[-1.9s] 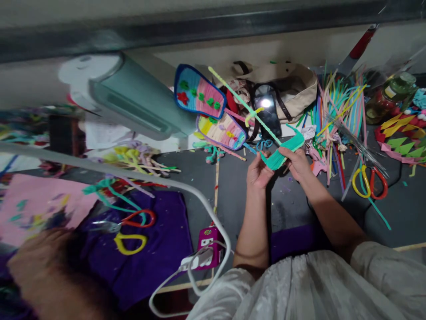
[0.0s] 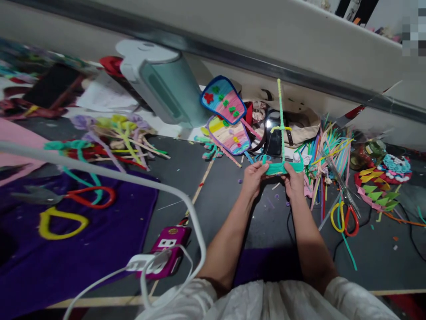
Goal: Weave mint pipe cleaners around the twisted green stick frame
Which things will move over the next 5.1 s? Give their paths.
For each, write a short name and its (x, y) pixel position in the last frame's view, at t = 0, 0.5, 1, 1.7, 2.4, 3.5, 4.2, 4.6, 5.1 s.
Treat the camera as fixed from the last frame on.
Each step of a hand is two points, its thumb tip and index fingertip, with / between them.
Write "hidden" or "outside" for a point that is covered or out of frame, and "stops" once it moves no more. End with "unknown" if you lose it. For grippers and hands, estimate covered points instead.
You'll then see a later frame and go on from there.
green stick frame with mint weaving: (284, 164) (284, 164) (278, 160) (274, 159) (274, 159) (272, 158) (276, 157) (274, 161) (275, 162)
mint pipe cleaner: hidden hidden hidden hidden hidden (327, 154) (242, 153) (271, 160) (279, 162)
left hand: (271, 164)/(271, 164) (272, 165)/(272, 165) (261, 157)/(268, 156) (263, 160)/(267, 154) (262, 159)/(266, 153) (266, 170)/(265, 151) (270, 165)/(269, 154) (266, 163)/(267, 153) (265, 161)/(269, 160)
right hand: (284, 164)/(289, 163) (284, 164)/(289, 164) (290, 160)/(289, 162) (295, 161)/(294, 158) (318, 174)/(314, 173) (325, 164)/(323, 166) (346, 188)/(343, 188) (320, 156)/(322, 159) (293, 160)/(294, 159)

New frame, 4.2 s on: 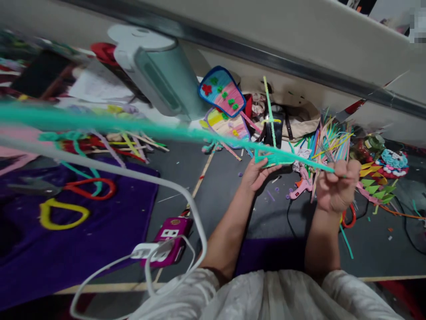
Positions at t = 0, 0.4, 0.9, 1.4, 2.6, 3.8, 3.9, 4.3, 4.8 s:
green stick frame with mint weaving: (275, 150) (274, 154) (275, 156) (274, 155) (278, 159) (276, 158) (277, 158) (281, 155) (283, 155)
mint pipe cleaner: (243, 144) (270, 154) (278, 156) (317, 153) hidden (284, 156) (284, 156) (272, 161) (272, 161)
left hand: (270, 159)/(268, 148) (266, 156)/(266, 146) (265, 154)/(268, 153) (264, 154)/(268, 148) (276, 165)/(273, 148) (272, 160)/(273, 151) (273, 160)/(273, 151) (279, 165)/(278, 155) unknown
right hand: (345, 178)/(342, 179) (319, 149)/(321, 153) (292, 153)/(293, 152) (325, 148)/(323, 152) unknown

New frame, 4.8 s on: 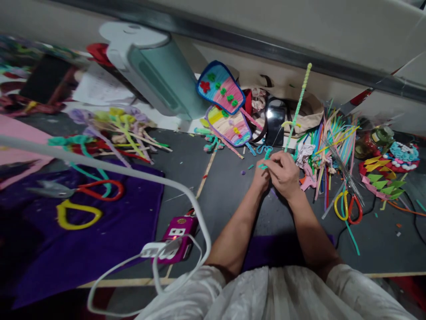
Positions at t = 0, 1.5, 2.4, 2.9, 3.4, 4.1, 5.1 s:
green stick frame with mint weaving: (285, 151) (270, 152) (277, 155) (276, 153) (278, 157) (277, 163) (251, 158)
mint pipe cleaner: (274, 158) (280, 152) (286, 155) (280, 155) (283, 155) (273, 156) (249, 155)
right hand: (269, 165)/(260, 163) (281, 158)/(278, 156) (291, 152)/(289, 154) (282, 159)/(281, 150) (285, 156)/(281, 156) (286, 155)/(282, 157) (263, 172)/(255, 175)

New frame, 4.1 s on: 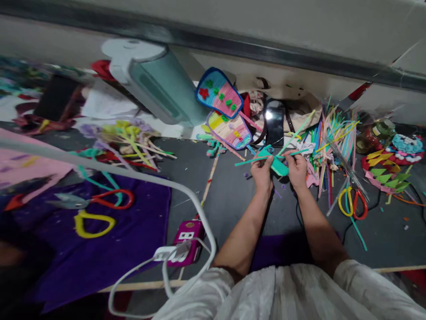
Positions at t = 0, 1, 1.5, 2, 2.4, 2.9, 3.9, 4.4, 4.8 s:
green stick frame with mint weaving: (279, 163) (253, 160) (256, 157) (264, 155) (279, 161) (273, 157) (280, 159) stops
mint pipe cleaner: (274, 156) (251, 156) (256, 154) (266, 154) (275, 157) (268, 154) (276, 156) stops
left hand: (272, 156)/(268, 157) (246, 149)/(249, 158) (250, 151)/(249, 157) (261, 153)/(259, 159) (271, 155)/(267, 157) unknown
right hand: (287, 154)/(283, 157) (265, 173)/(257, 176) (271, 161)/(276, 163) (280, 153)/(281, 158) (289, 152)/(288, 150) (292, 151)/(290, 153) (287, 150)/(293, 149) (282, 153)/(292, 149) (284, 153)/(295, 150)

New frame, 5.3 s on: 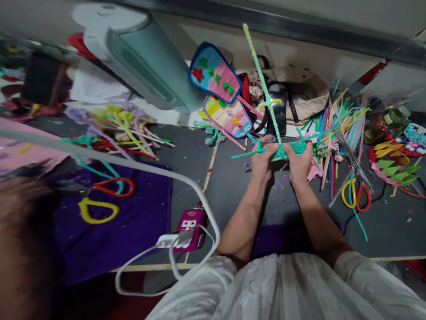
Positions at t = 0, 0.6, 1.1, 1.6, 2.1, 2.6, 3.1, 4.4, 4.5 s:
left hand: (279, 145)/(271, 137) (279, 145)/(274, 142) (276, 143)/(275, 141) (279, 144)/(276, 143) (280, 145)/(277, 143) (273, 140)/(272, 147) (271, 139)/(269, 147) (276, 142)/(271, 146) (276, 142)/(271, 145)
right hand: (284, 143)/(298, 138) (295, 140)/(299, 143) (297, 140)/(299, 142) (299, 139)/(310, 135) (287, 143)/(286, 143) (287, 144)/(286, 146) (305, 138)/(303, 135) (291, 140)/(292, 143) (291, 139)/(293, 143)

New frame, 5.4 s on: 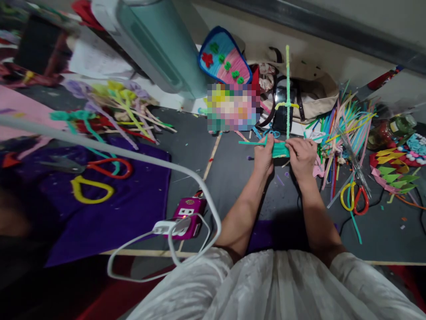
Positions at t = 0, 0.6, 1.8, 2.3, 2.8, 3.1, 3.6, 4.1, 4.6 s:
green stick frame with mint weaving: (286, 145) (285, 145) (288, 144) (288, 144) (289, 144) (289, 144) (289, 145) (290, 146) (297, 146)
left hand: (274, 132)/(275, 143) (266, 128)/(273, 139) (270, 133)/(272, 139) (271, 135)/(267, 142) (276, 137)/(273, 143) (275, 137)/(272, 144) (275, 136)/(273, 140) (277, 138)/(277, 142) (284, 142)/(282, 146)

